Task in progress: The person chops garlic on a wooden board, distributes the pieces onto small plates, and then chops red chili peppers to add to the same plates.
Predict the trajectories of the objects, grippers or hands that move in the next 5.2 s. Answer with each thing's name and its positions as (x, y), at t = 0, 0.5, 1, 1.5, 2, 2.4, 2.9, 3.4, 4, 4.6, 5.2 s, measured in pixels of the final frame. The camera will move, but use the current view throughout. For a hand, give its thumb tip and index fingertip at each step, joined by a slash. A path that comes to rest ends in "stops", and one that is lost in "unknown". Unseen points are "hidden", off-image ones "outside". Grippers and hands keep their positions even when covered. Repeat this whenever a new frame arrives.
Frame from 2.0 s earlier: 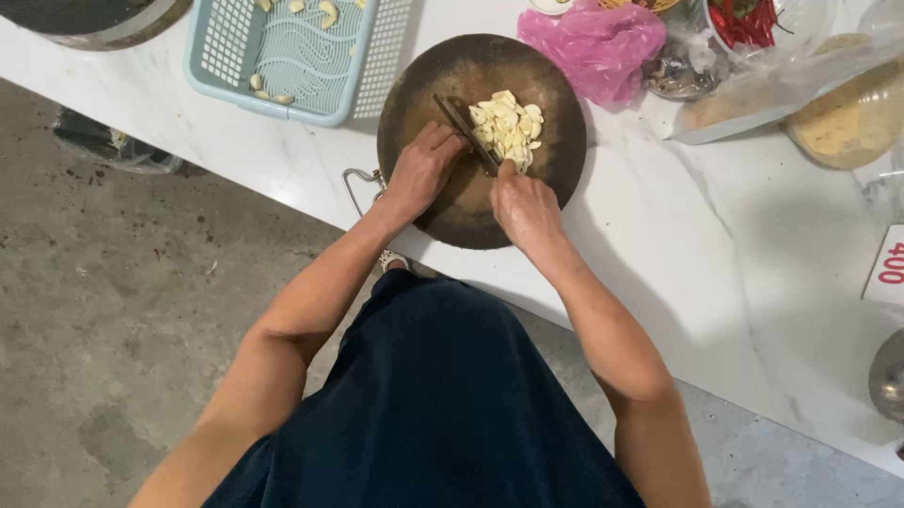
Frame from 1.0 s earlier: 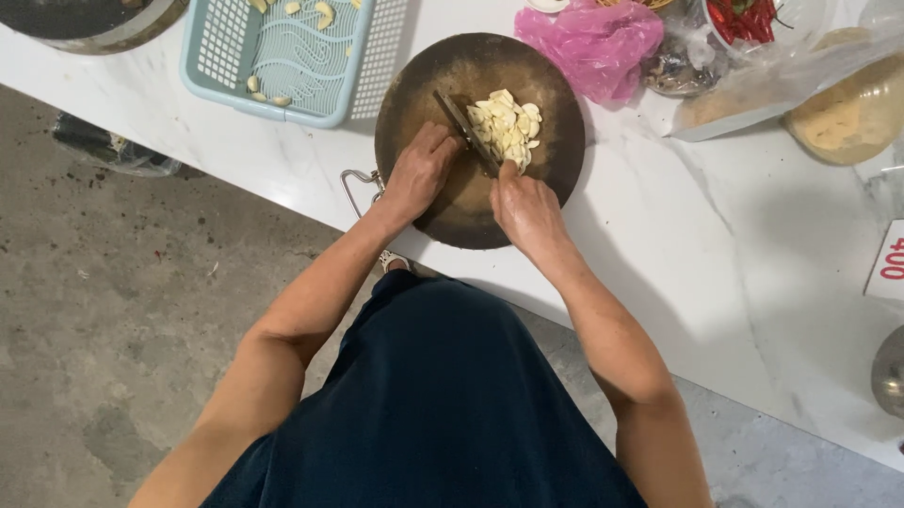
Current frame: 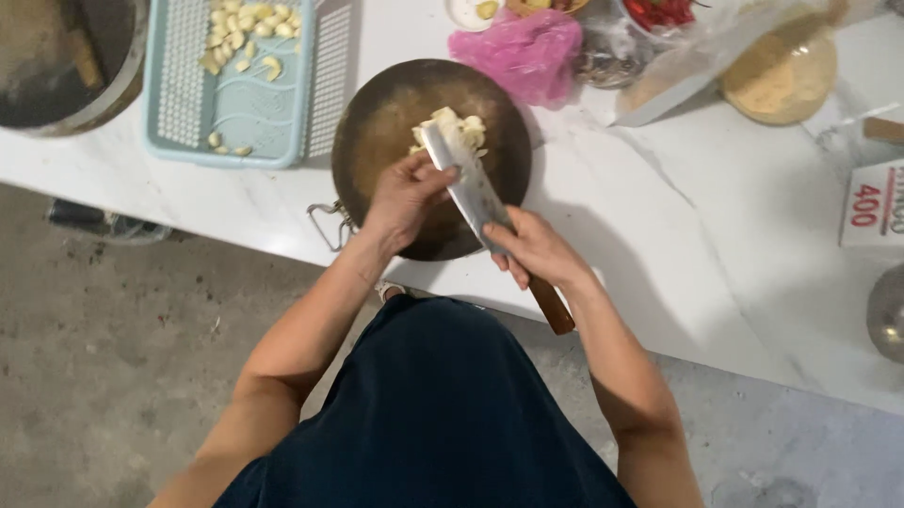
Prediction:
kitchen knife with wooden handle: (487, 219) (564, 199) (571, 198) (571, 198) (571, 198) (571, 198) (571, 198) (571, 198) (571, 198) (601, 124) (666, 121)
small white plastic plate: hidden hidden hidden outside outside outside outside outside (726, 206) (770, 223) (774, 244)
left hand: (454, 172)/(454, 152) (379, 157)/(367, 125) (405, 191)/(388, 145) (410, 206)/(387, 170) (425, 193)/(406, 156) (428, 195)/(412, 159) (430, 178)/(419, 145) (426, 173)/(417, 141) (549, 257)/(574, 232) (617, 196)/(650, 169) (607, 227)/(626, 198)
right hand: (487, 226)/(481, 227) (574, 219)/(586, 201) (608, 188)/(620, 178) outside outside outside outside outside (764, 229)/(772, 235) (781, 258)/(812, 264) (712, 265)/(721, 259)

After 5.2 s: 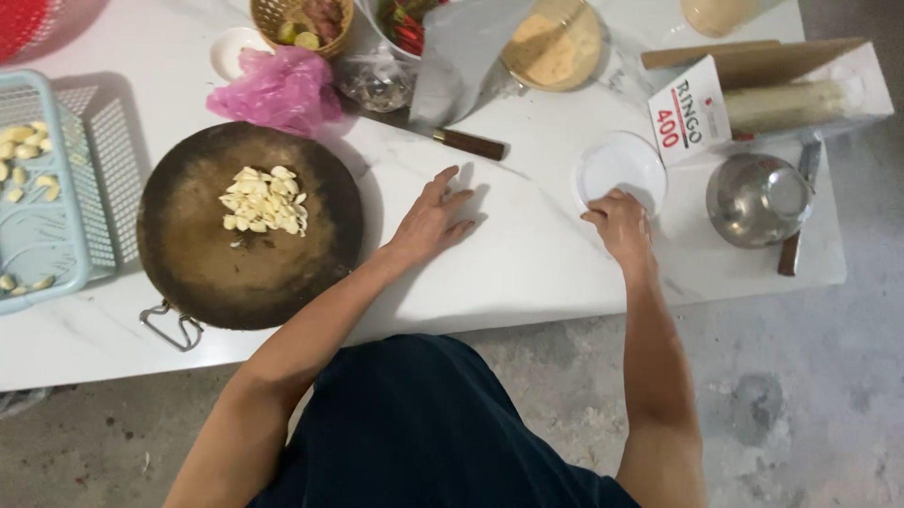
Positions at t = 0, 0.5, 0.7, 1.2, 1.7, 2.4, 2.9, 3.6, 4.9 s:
small white plastic plate: (621, 175) (620, 154) (512, 200) (443, 195) (429, 172) stops
small white plastic plate: hidden hidden (588, 168) (549, 184) (533, 211) (551, 188) (539, 176) (523, 187) (545, 226)
white plastic plate with dark spot: hidden hidden (635, 167) (635, 167) (627, 161) (616, 111) stops
left hand: (469, 228)/(472, 193) (472, 243)/(469, 215) (455, 211)/(466, 226) (414, 224)/(396, 206) (459, 296)/(478, 263) (498, 235)/(493, 210) (516, 216)/(513, 189) (509, 221)/(506, 190) (497, 220)/(497, 229)
right hand: (585, 215)/(590, 207) (595, 186)/(594, 189) (507, 240)/(505, 237) (577, 188)/(604, 167) (594, 209)/(613, 188) (536, 239)/(533, 230) (521, 226)/(522, 215) (516, 232)/(511, 219) (549, 273)/(561, 231)

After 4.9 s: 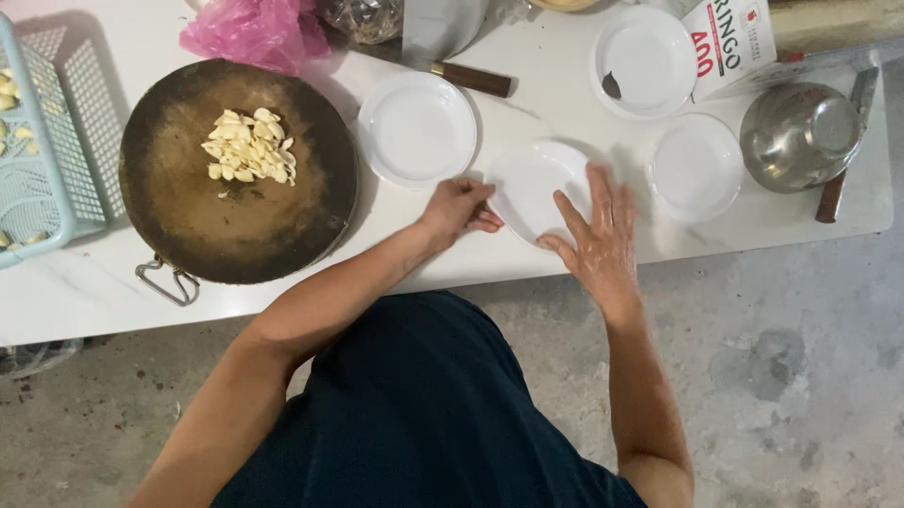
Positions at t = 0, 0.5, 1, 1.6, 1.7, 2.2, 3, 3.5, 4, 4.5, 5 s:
kitchen knife with wooden handle: (429, 66) (429, 66) (429, 66) (429, 66) (429, 66) (429, 66) (429, 66) (418, 78) (394, 102) (386, 198) (348, 223)
small white plastic plate: (417, 128) (396, 123) (411, 122) (422, 155) (416, 148) (439, 144) (456, 156) stops
small white plastic plate: (541, 192) (565, 156) (545, 145) (516, 149) (524, 135) (549, 160) (568, 169) stops
pile of sliced garlic: (250, 147) (250, 147) (250, 147) (250, 147) (250, 147) (250, 147) (250, 147) (250, 147) (250, 147) (226, 177) (246, 177)
left hand: (490, 185)/(491, 195) (410, 190)/(416, 172) (400, 192)/(423, 161) (362, 103)/(369, 111) (369, 111)/(371, 112) (405, 208)/(420, 189) (260, 198)/(236, 153) (249, 190)/(230, 165) (245, 182)/(227, 167) (260, 226)/(205, 146) (279, 226)/(222, 148)
right hand: (544, 242)/(557, 197) (555, 198)/(552, 182) (521, 192)/(523, 179) (549, 173)/(555, 148) (557, 162)/(565, 146) (502, 215)/(512, 190) (382, 105)/(386, 80) (462, 106)/(451, 76) (450, 133)/(442, 119) (418, 257)/(418, 230) (368, 278)/(373, 280)

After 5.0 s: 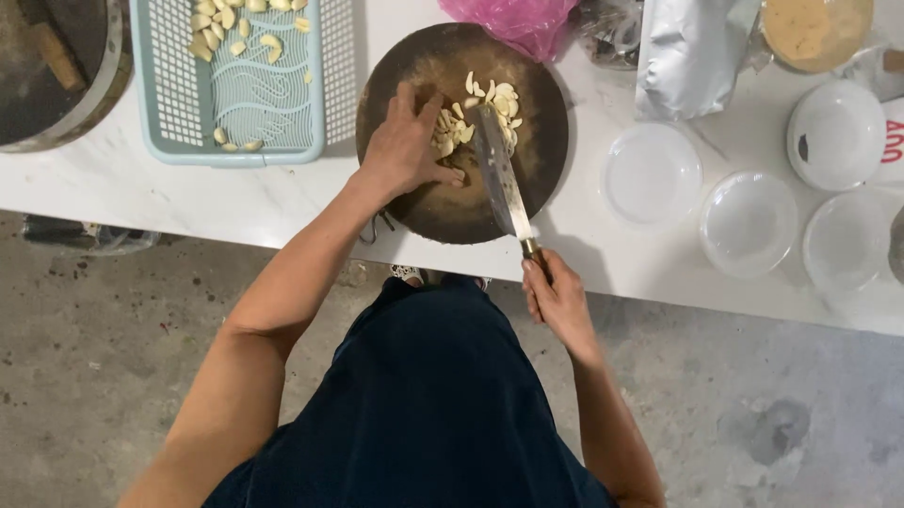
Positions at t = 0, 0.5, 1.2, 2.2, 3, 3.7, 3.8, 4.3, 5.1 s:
kitchen knife with wooden handle: (511, 205) (497, 213) (662, 240) (696, 237) (547, 175) (527, 186) (541, 189) (766, 300) (787, 316)
pile of sliced garlic: (451, 131) (452, 139) (652, 165) (658, 165) (656, 179) stops
pile of sliced garlic: (501, 111) (501, 111) (501, 111) (501, 111) (486, 127) (494, 119) (515, 118) (799, 233) (776, 243)
left hand: (453, 186)/(436, 96) (448, 170)/(446, 119) (640, 185)/(657, 146) (659, 171)/(677, 161) (484, 168)/(460, 94) (489, 136)/(485, 95) (510, 137)/(509, 95) (762, 243)/(792, 215) (760, 221)/(784, 216)
right hand: (528, 265)/(523, 267) (519, 261)/(512, 258) (673, 301)/(661, 299) (697, 294)/(700, 287) (581, 226)/(572, 226) (557, 247)/(548, 234) (571, 252)/(562, 239) (753, 352)/(734, 361) (771, 362)/(773, 359)

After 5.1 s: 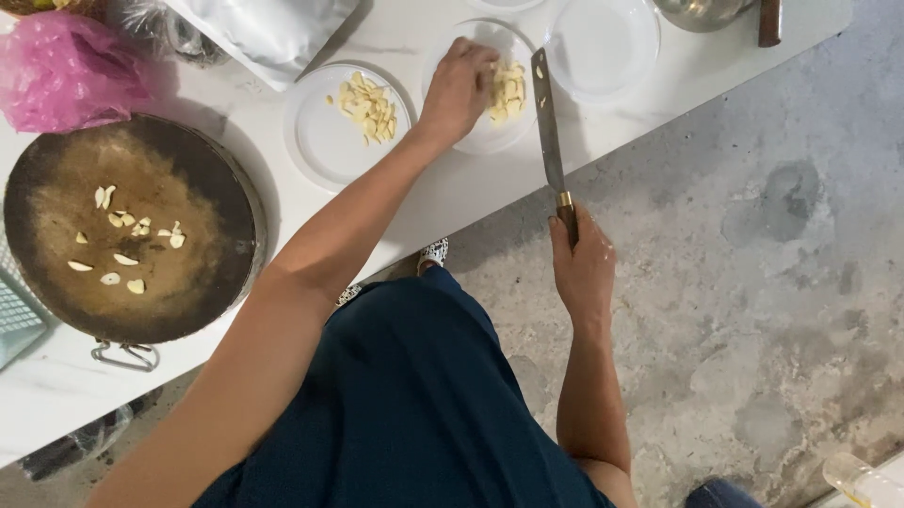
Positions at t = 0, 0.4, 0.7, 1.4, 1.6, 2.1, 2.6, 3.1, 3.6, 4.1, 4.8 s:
kitchen knife with wooden handle: (554, 158) (548, 165) (403, 174) (211, 258) (244, 247) (227, 292) (236, 288) (529, 185) (527, 166) (238, 277) (202, 323)
pile of sliced garlic: (506, 92) (514, 95) (494, 120) stops
left hand: (481, 79)/(496, 58) (494, 98)/(509, 65) (324, 212)/(307, 176) (124, 281)/(59, 266) (150, 275)/(53, 260) (169, 299)/(86, 282) (160, 274)/(123, 254) (506, 102)/(514, 67) (424, 171)/(424, 140) (138, 316)/(65, 300) (121, 313)/(78, 296)
right hand: (556, 219)/(566, 209) (553, 225)/(567, 211) (450, 240)/(452, 219) (284, 275)/(281, 243) (312, 268)/(310, 258) (293, 302)/(298, 304) (302, 308)/(319, 323) (544, 239)/(531, 254) (539, 238)/(532, 243) (300, 293)/(304, 296) (269, 330)/(280, 337)

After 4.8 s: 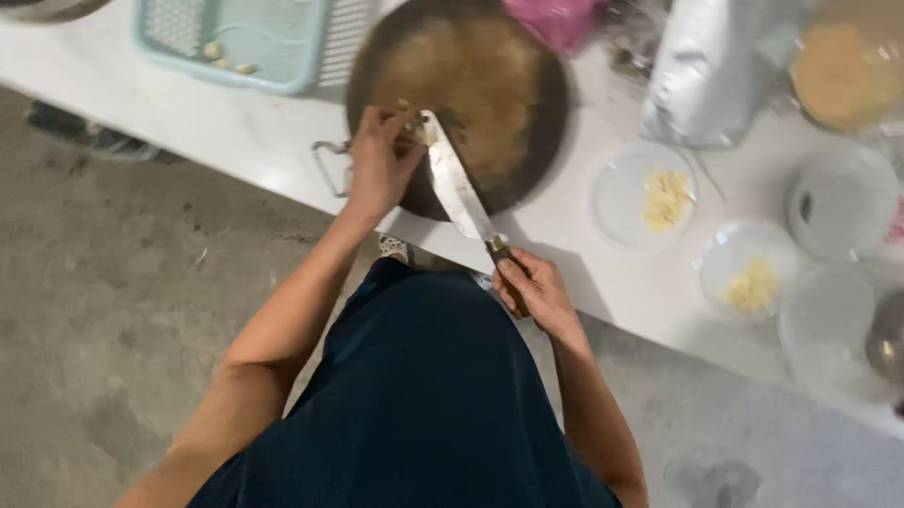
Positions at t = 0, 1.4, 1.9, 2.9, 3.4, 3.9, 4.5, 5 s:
kitchen knife with wooden handle: (470, 212) (685, 252) (502, 199) (433, 155) (429, 145) stops
pink plastic bag: (555, 18) (555, 18) (555, 18) outside outside outside outside outside
silver foil pouch: (713, 71) (713, 71) (713, 71) (713, 71) outside (685, 1) (654, 31) outside
left hand: (420, 146)/(414, 109) (650, 205)/(671, 190) (454, 86)/(447, 44) outside unknown
right hand: (502, 260)/(493, 269) (673, 310)/(661, 304) (517, 259)/(536, 231) (436, 216)/(454, 178) (604, 110)/(643, 86) (700, 59)/(760, 40) (692, 75)/(695, 84) outside

